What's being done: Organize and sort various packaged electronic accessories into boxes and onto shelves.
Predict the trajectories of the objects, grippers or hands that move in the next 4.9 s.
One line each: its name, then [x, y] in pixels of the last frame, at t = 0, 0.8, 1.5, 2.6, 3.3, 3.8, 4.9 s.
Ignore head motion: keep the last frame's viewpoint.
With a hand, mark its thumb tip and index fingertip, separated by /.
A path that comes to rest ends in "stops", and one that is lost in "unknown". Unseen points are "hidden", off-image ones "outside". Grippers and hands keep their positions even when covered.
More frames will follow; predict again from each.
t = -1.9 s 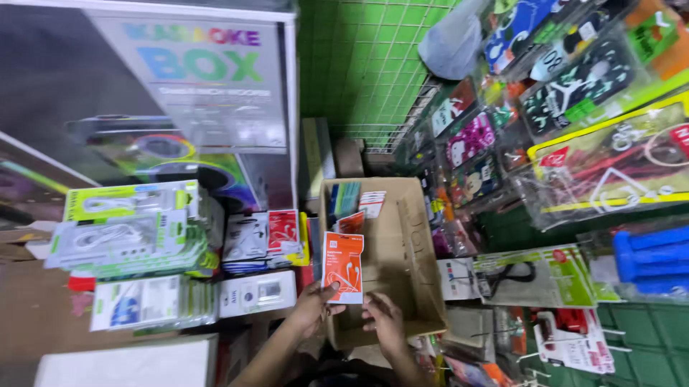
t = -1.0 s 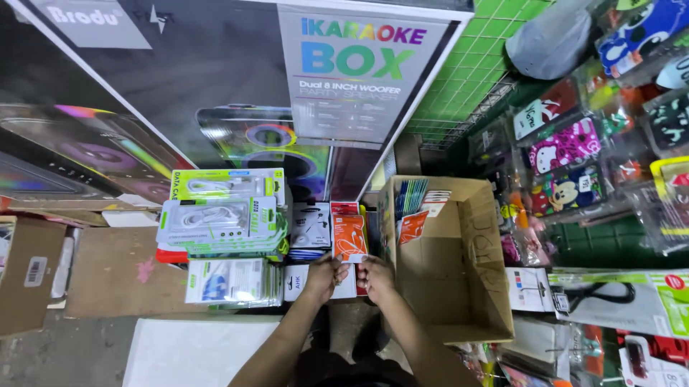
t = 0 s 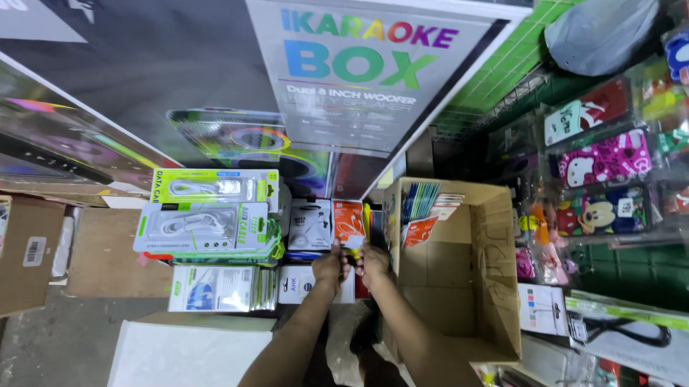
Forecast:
orange earphone packet: [420, 231] [420, 231] [420, 231] [462, 265] [352, 233] [344, 217] [348, 216]
left hand: [337, 238]/[344, 255] [352, 254]/[357, 273] [417, 251]/[412, 245] [432, 281]/[434, 281] [337, 255]/[337, 253] [330, 235]/[334, 234] [355, 301]/[362, 296]
right hand: [365, 240]/[362, 246] [358, 270]/[356, 267] [428, 251]/[429, 240] [458, 297]/[453, 291] [369, 260]/[368, 256] [360, 238]/[359, 237] [372, 309]/[364, 302]

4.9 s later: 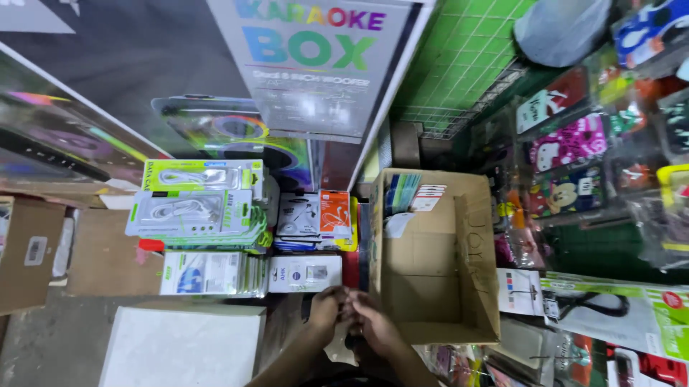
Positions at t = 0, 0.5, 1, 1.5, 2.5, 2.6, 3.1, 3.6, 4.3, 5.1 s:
small carded accessory pack: hidden hidden [427, 197] [426, 194] [391, 267] [371, 275] [335, 276] [344, 270] [341, 270] [346, 268]
left hand: [342, 295]/[348, 290] [418, 256]/[425, 246] [432, 209]/[432, 205] [433, 203]/[411, 188] [390, 278]/[393, 284] [368, 281]/[373, 289] [324, 273]/[324, 282] [338, 264]/[332, 262] [342, 267]/[334, 263] [344, 254]/[336, 254]
right hand: [357, 302]/[350, 296] [440, 260]/[437, 253] [434, 206]/[434, 198] [429, 203]/[439, 192] [406, 284]/[406, 281] [385, 290]/[386, 288] [346, 301]/[342, 301] [345, 281]/[344, 287] [343, 284]/[344, 288] [349, 303]/[349, 295]

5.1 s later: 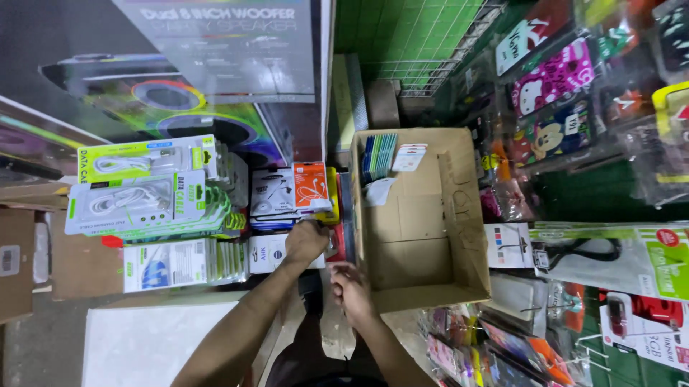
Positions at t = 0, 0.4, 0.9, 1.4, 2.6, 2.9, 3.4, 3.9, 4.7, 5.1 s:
small carded accessory pack: hidden hidden [404, 156] [419, 166] [327, 242] [328, 242] [327, 243] [327, 245] [329, 237] [329, 232]
left hand: [325, 227]/[317, 228] [400, 204]/[399, 195] [413, 164]/[407, 155] [427, 170]/[410, 161] [314, 230]/[317, 221] [314, 232]/[317, 229] [321, 236]/[314, 227] [320, 238]/[312, 233] [348, 223]/[351, 212] [404, 187]/[402, 174]
right hand: [334, 277]/[333, 268] [406, 211]/[406, 204] [421, 166]/[422, 153] [428, 170]/[433, 161] [333, 256]/[327, 260] [335, 252]/[331, 261] [333, 258]/[334, 258] [334, 254]/[330, 260] [357, 238]/[355, 238] [411, 194]/[411, 191]

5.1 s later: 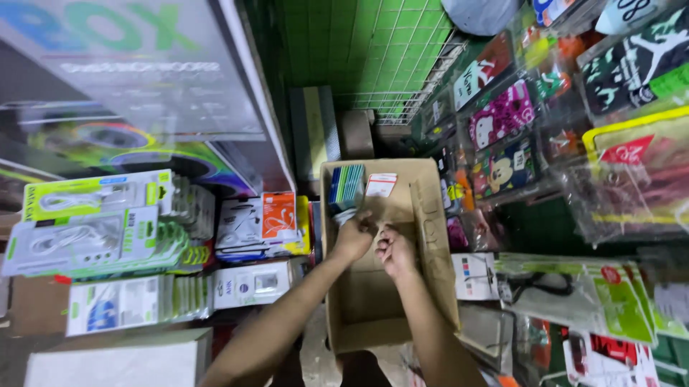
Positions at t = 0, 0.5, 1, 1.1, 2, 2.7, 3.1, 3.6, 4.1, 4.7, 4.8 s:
small carded accessory pack: [380, 185] [376, 184] [391, 203] [395, 216] [293, 274] [305, 278] stops
left hand: [374, 225]/[373, 212] [385, 194]/[377, 177] [394, 212]/[373, 198] [389, 211]/[382, 201] [265, 279]/[273, 270] [293, 273]/[296, 267] [289, 269]/[294, 264] [292, 266]/[290, 262] stops
right hand: [384, 231]/[385, 227] [388, 201]/[392, 181] [397, 210]/[402, 200] [407, 216]/[411, 214] [296, 308]/[296, 298] [304, 295]/[303, 298] [303, 294]/[304, 298] [312, 292]/[307, 295] [311, 286]/[305, 294] [308, 290]/[303, 295] [307, 291]/[304, 295]

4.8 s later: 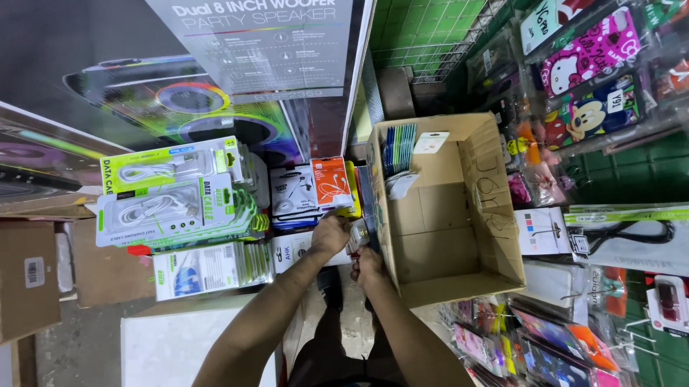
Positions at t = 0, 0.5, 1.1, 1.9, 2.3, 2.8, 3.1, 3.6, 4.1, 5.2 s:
white card with red patterned accessory: [431, 142] [431, 142] [431, 142] [431, 142] [431, 135] [462, 158] [453, 185] [350, 235] [356, 231] [357, 236]
left hand: [352, 224]/[351, 222] [355, 225]/[353, 222] [353, 227]/[353, 220] [447, 163]/[433, 158] [441, 144]/[407, 139] [444, 159]/[448, 161] [435, 196]/[437, 192] [326, 245]/[333, 238] [347, 232]/[344, 229] [354, 221]/[348, 217]
right hand: [359, 249]/[357, 253] [358, 252]/[356, 255] [362, 254]/[363, 261] [453, 157]/[452, 163] [441, 138]/[440, 131] [463, 173]/[461, 168] [452, 209]/[459, 204] [347, 260]/[343, 261] [349, 251]/[352, 242] [356, 249]/[356, 248]

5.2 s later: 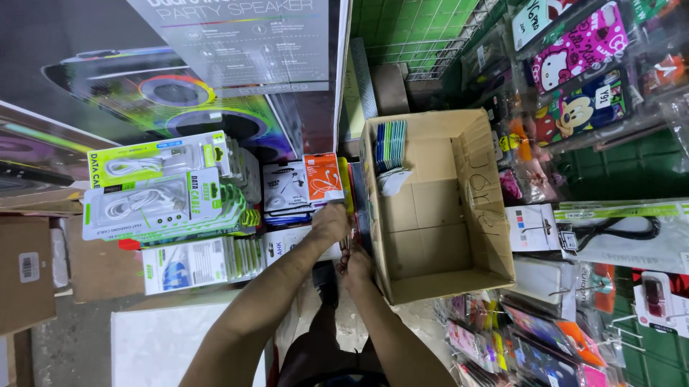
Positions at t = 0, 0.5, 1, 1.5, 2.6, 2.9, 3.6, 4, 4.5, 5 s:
bunch of white and gold packets: [393, 181] [393, 181] [393, 181] [393, 181] [397, 184] [396, 182] [401, 186] [394, 243] [328, 294] [325, 301]
left hand: [348, 219]/[341, 215] [349, 225]/[339, 217] [412, 227]/[412, 217] [401, 200]/[398, 195] [409, 205]/[406, 201] [411, 207]/[409, 201] [410, 213]/[416, 204] [352, 229]/[374, 231] [321, 261]/[331, 262] [324, 270]/[330, 265]
right hand: [350, 247]/[350, 247] [351, 261]/[349, 261] [414, 222]/[414, 213] [415, 181]/[413, 175] [403, 191]/[402, 179] [406, 182]/[407, 167] [410, 186]/[409, 175] [420, 259]/[413, 245] [364, 313]/[352, 289] [333, 299]/[332, 296]

